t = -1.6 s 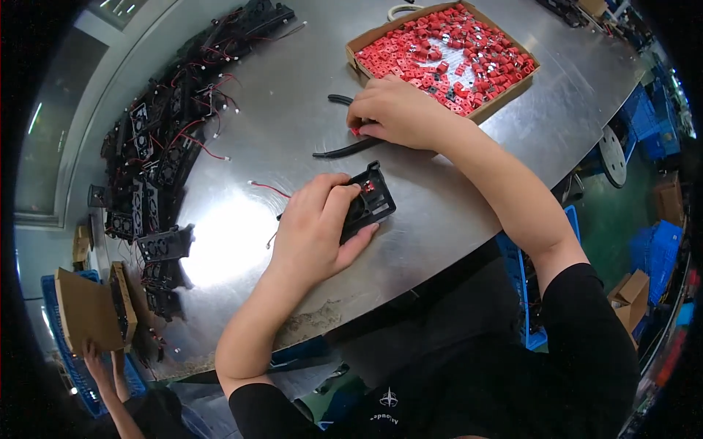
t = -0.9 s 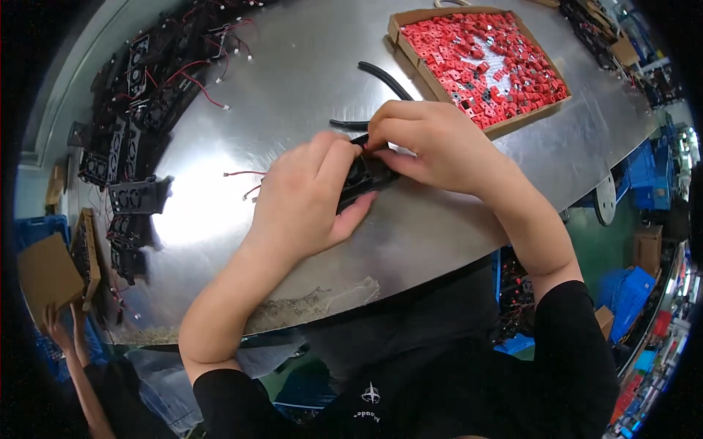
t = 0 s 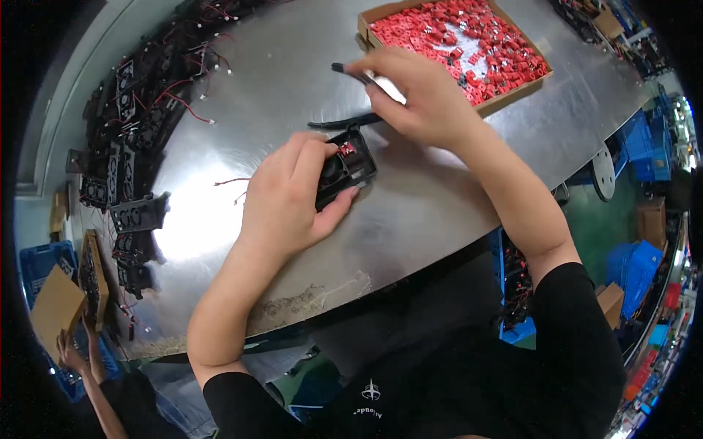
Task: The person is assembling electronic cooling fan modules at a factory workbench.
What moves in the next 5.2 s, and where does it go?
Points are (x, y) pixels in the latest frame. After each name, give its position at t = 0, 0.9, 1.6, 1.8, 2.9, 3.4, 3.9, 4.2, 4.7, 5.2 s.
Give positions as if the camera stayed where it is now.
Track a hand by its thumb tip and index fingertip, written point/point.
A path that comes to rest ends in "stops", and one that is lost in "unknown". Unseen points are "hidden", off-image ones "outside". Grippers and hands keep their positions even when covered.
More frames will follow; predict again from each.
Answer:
black fan module with red wires: (335, 170) (358, 177) (365, 184) (367, 184) (364, 190) (368, 201) (370, 184) stops
black-handled cutting pliers: (362, 101) (409, 129) (356, 156) (353, 161) (361, 153) (361, 140) (393, 119) (384, 129) (390, 153) (387, 147)
small red plastic clip: (347, 148) (373, 158) (383, 163) (384, 164) (387, 179) (392, 191) (388, 169) (384, 162) stops
left hand: (345, 189)/(331, 153) (369, 203)/(358, 158) (379, 204)/(363, 162) (380, 204)/(362, 165) (368, 214)/(351, 167) (373, 224)/(361, 170) (380, 214)/(355, 172) (378, 208)/(353, 170) (383, 210)/(351, 170) (380, 207)/(346, 168)
right hand: (369, 99)/(351, 73) (533, 50)/outside (381, 96)/(378, 44) (378, 112)/(382, 48) (423, 51)/(372, 141) (415, 49)/(392, 152) (526, 73)/(395, 87) (510, 68)/(377, 83) (496, 118)/(395, 135) (513, 109)/(390, 109)

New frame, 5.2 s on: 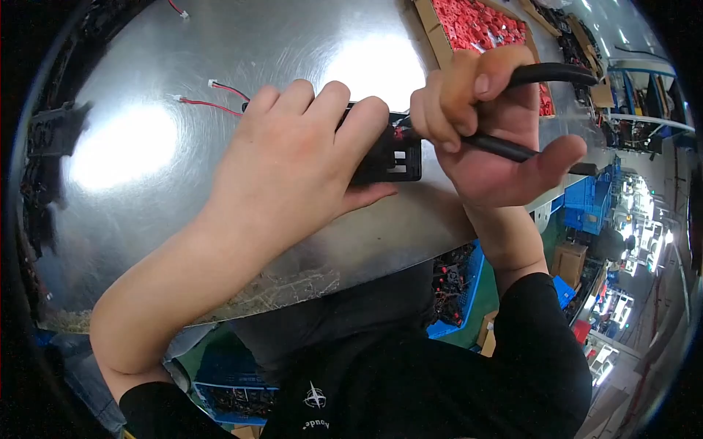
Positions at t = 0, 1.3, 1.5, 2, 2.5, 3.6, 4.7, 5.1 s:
black fan module with red wires: (371, 151) (373, 151) (377, 156) (371, 171) (365, 150) (346, 140) (357, 127) (372, 128)
black-handled cutting pliers: (494, 126) (477, 103) (492, 99) (500, 100) (497, 114) (448, 53) (498, 71) (501, 105)
small red plastic clip: (400, 132) (398, 138) (399, 138) (402, 138) (405, 139) (374, 137) (358, 138) (352, 139)
left hand: (371, 186)/(354, 125) (366, 188)/(349, 118) (364, 190)/(353, 113) (367, 218)/(365, 125) (371, 196)/(346, 109) (308, 171)/(359, 97) (332, 158)/(358, 46) (368, 158)/(348, 91)
right hand: (610, 159)/(494, 84) (586, 63)/(424, 60) (581, 109)/(444, 113) (585, 92)/(486, 113) (618, 137)/(498, 56) (482, 33)/(431, 19) (561, 80)/outside (612, 163)/outside

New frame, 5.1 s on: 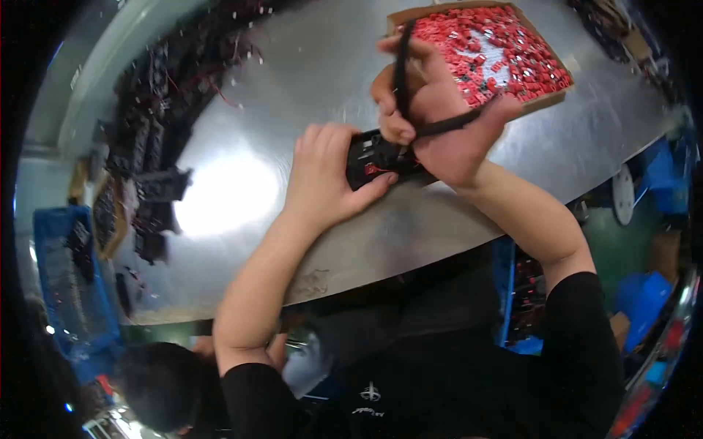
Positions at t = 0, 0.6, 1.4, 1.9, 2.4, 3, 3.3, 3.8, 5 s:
black fan module with red wires: (384, 157) (397, 162) (397, 158) (404, 163) (418, 164) (425, 164) (421, 169) (414, 155) (408, 144)
black-handled cutting pliers: (417, 115) (387, 152) (376, 155) (363, 143) (387, 108) (365, 140) (370, 135) (407, 128) (448, 112)
small red plastic clip: (371, 169) (392, 170) (393, 164) (398, 164) (398, 163) (397, 165) (396, 166) (395, 168) (390, 162)
left hand: (388, 180)/(359, 135) (408, 178)/(367, 149) (406, 175)/(367, 147) (412, 177)/(372, 143) (412, 180)/(377, 147) (416, 176)/(384, 143) (415, 180)/(384, 145) (410, 184)/(371, 145) (403, 176)/(353, 156)
right hand: (542, 109)/(377, 43) (544, 185)/(361, 76) (514, 135)/(356, 89) (483, 97)/(363, 137) (483, 34)/(390, 142) (382, 132)/(410, 163) (371, 98)/(415, 167) (584, 135)/(384, 89) (601, 163)/(444, 68)

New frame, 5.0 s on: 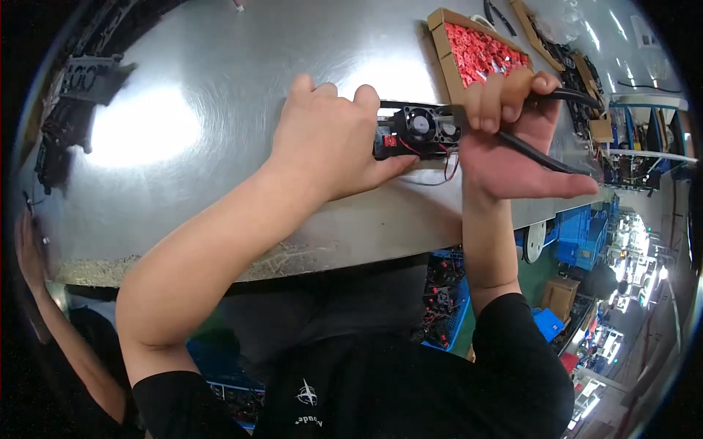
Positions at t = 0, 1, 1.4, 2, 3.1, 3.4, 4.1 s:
black fan module with red wires: (417, 131) (485, 298) hidden hidden hidden hidden hidden
black-handled cutting pliers: (516, 126) (448, 208) (435, 174) (475, 114) stops
black fan module with red wires: (92, 79) (92, 79) (92, 79) (92, 79) (395, 116) (393, 144) (384, 129)
left hand: (397, 159)/(351, 119) (384, 172)/(403, 149) (385, 172)/(397, 141) (136, 92)/(151, 46) (336, 135)/(323, 92) (360, 165)/(383, 81) (357, 125)/(385, 89)
right hand: (596, 211)/(537, 94) (479, 298)/(487, 296) (443, 280)/(450, 257) (367, 121)/(412, 41) (387, 139)/(398, 68) (370, 137)/(379, 100) (385, 151)/(388, 141)

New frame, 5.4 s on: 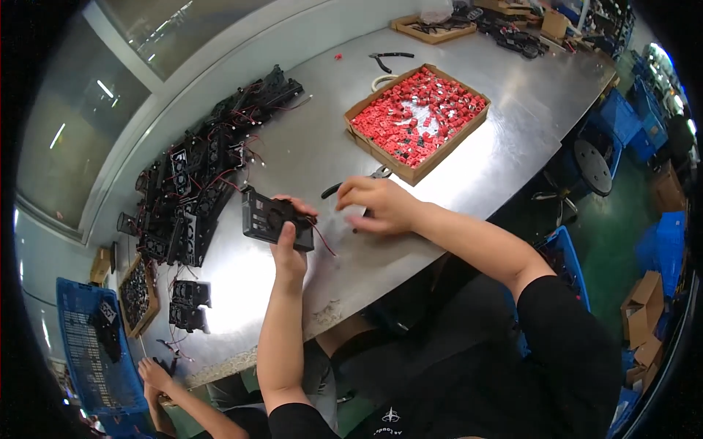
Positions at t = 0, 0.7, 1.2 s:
black fan module with red wires: (278, 221) (304, 229) (289, 226)
left hand: (290, 226)/(289, 198) (338, 228)/(310, 200) (269, 206)/(318, 205)
right hand: (351, 222)/(342, 215) (413, 120)/(415, 113) (328, 200)/(325, 183)

